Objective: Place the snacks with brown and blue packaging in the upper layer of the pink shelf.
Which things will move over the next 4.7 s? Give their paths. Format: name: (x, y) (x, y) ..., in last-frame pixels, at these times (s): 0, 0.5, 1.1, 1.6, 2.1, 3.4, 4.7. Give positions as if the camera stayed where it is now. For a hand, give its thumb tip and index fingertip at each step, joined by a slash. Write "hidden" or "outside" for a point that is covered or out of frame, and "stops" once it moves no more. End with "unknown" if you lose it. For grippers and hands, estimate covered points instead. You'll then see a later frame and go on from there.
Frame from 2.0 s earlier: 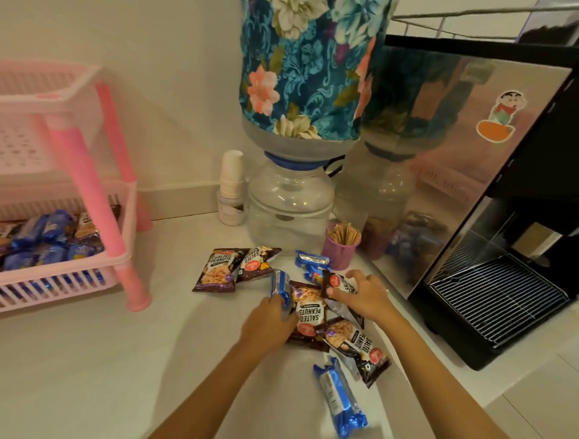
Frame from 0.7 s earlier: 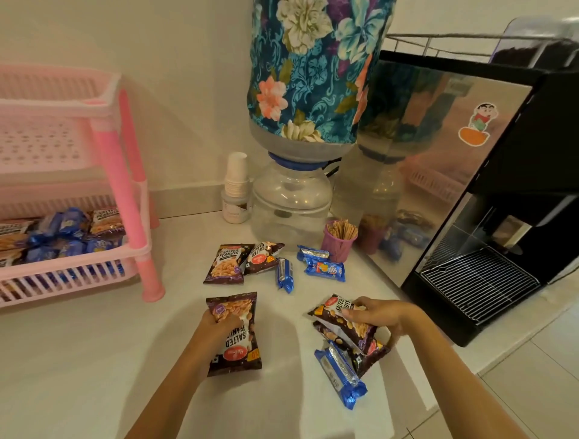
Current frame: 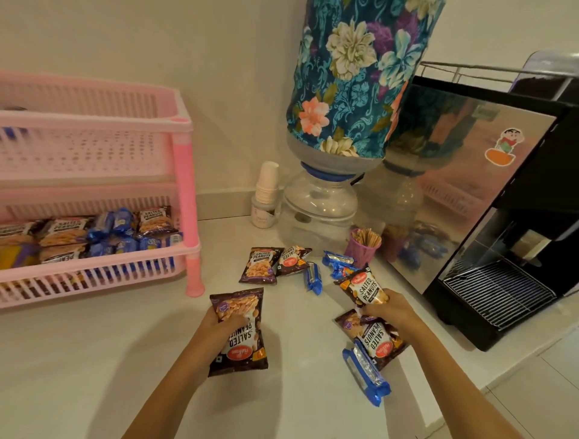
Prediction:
brown salted peanuts packet: (239, 331) (78, 229) (32, 72) (64, 121) (67, 122) (127, 117) (127, 117)
brown salted peanuts packet: (364, 289) (290, 203) outside (85, 1) (106, 17) outside hidden
brown salted peanuts packet: (372, 337) (282, 258) (129, 35) (118, 86) (117, 91) hidden hidden
left hand: (247, 320)/(238, 307) (78, 215)/(83, 192) (48, 61)/(42, 65) (62, 100)/(35, 64) (66, 132)/(76, 108) outside (202, 232)/(213, 232)
right hand: (359, 312)/(367, 300) (284, 232)/(298, 214) outside (112, 53)/(120, 28) (112, 58)/(134, 52) outside (326, 230)/(324, 224)

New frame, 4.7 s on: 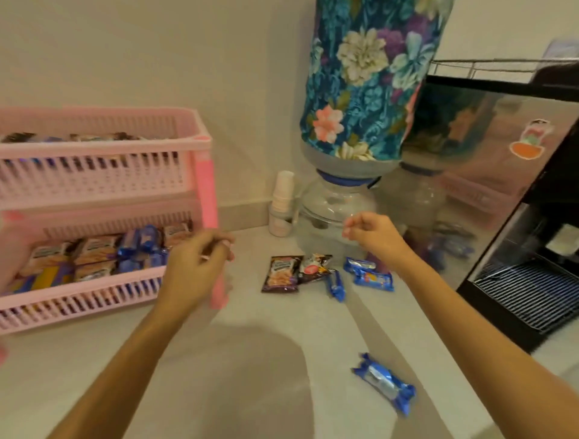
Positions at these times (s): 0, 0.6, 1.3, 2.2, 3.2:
blue biscuit packet: (384, 383) (406, 380) (342, 354) (16, 67) (3, 138)
blue biscuit packet: (374, 281) (374, 281) (375, 299) (183, 97) (99, 182)
blue biscuit packet: (360, 266) (360, 266) (359, 280) (181, 63) (83, 184)
left hand: (224, 243)/(234, 243) (409, 400)/(403, 367) (354, 360)/(322, 339) (29, 51)/(30, 29) (39, 145)/(26, 147)
right hand: (345, 235)/(343, 229) (372, 298)/(367, 283) (367, 302)/(347, 276) (147, 76)/(157, 34) (79, 158)/(100, 160)

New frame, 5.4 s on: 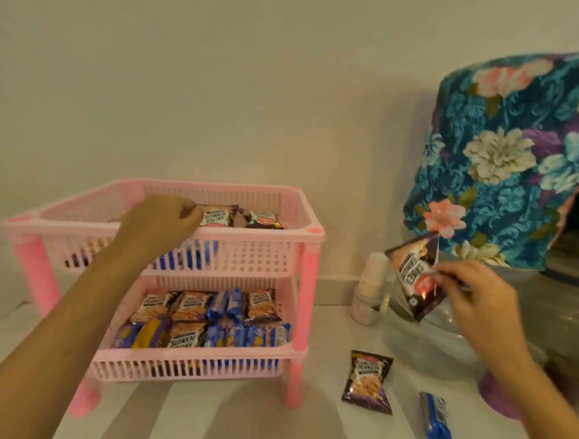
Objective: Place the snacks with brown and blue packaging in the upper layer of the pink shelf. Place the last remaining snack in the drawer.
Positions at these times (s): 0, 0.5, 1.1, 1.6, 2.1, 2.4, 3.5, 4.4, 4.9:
brown salted peanuts packet: (418, 274) (235, 180) (234, 223) (238, 228) (237, 234) (247, 248) hidden hidden hidden
left hand: (202, 204)/(198, 221) (165, 202)/(174, 196) (165, 199)/(176, 190) (166, 201)/(179, 198) (168, 198)/(178, 203) (168, 214)/(175, 225) outside outside outside
right hand: (439, 280)/(433, 270) (280, 178)/(266, 178) (245, 235)/(229, 231) (233, 239)/(231, 234) (246, 223)/(231, 218) (267, 194)/(271, 209) outside/(414, 418) outside outside

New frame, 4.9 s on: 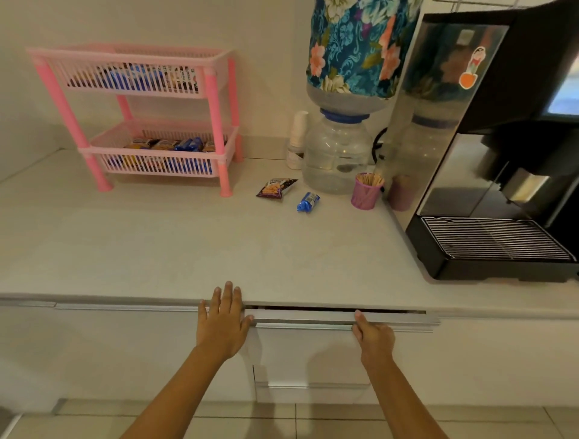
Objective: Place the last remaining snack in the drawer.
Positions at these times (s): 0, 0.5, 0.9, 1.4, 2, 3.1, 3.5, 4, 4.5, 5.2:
brown salted peanuts packet: (277, 188) (277, 188) (277, 188) (277, 188) (277, 188) (271, 218) (264, 278) (307, 365) (296, 386) (294, 401)
blue biscuit packet: (308, 202) (308, 202) (308, 202) (308, 202) (307, 204) (313, 217) (325, 276) (349, 357) (335, 383) (317, 401)
white drawer: (339, 326) (352, 373) (350, 421) stops
left hand: (253, 311)/(236, 289) (270, 384)/(261, 380) (265, 433)/(255, 416) (265, 305)/(265, 300) (265, 224)/(270, 226) (277, 225)/(273, 222) (274, 290)/(268, 269) (318, 346)/(316, 357) (292, 383)/(280, 357) (291, 397)/(291, 362)
right hand: (357, 314)/(360, 331) (352, 371)/(352, 369) (360, 424)/(359, 427) (331, 297)/(329, 286) (295, 208)/(303, 197) (314, 226)/(306, 225) (324, 287)/(319, 268) (347, 364)/(353, 360) (334, 388)/(339, 384) (313, 397)/(319, 384)

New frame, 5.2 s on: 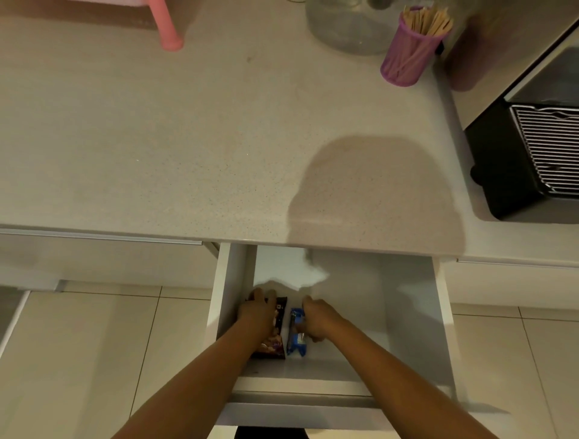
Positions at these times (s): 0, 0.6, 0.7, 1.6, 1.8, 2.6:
brown salted peanuts packet: (272, 328) (257, 336) (257, 336) (257, 336) hidden hidden
blue biscuit packet: (298, 331) (290, 357) (290, 357) (290, 357) (290, 357) hidden
white drawer: (339, 385) (339, 385) (339, 385) (331, 305) (333, 282) (318, 268)
left hand: (269, 325)/(273, 287) (293, 367)/(291, 361) (301, 404)/(295, 394) (297, 319)/(267, 239) (295, 289)/(272, 221) (270, 250)/(278, 217)
right hand: (293, 328)/(303, 311) (312, 347)/(314, 337) (314, 364)/(320, 367) (307, 309)/(344, 250) (314, 281)/(342, 230) (313, 248)/(331, 230)

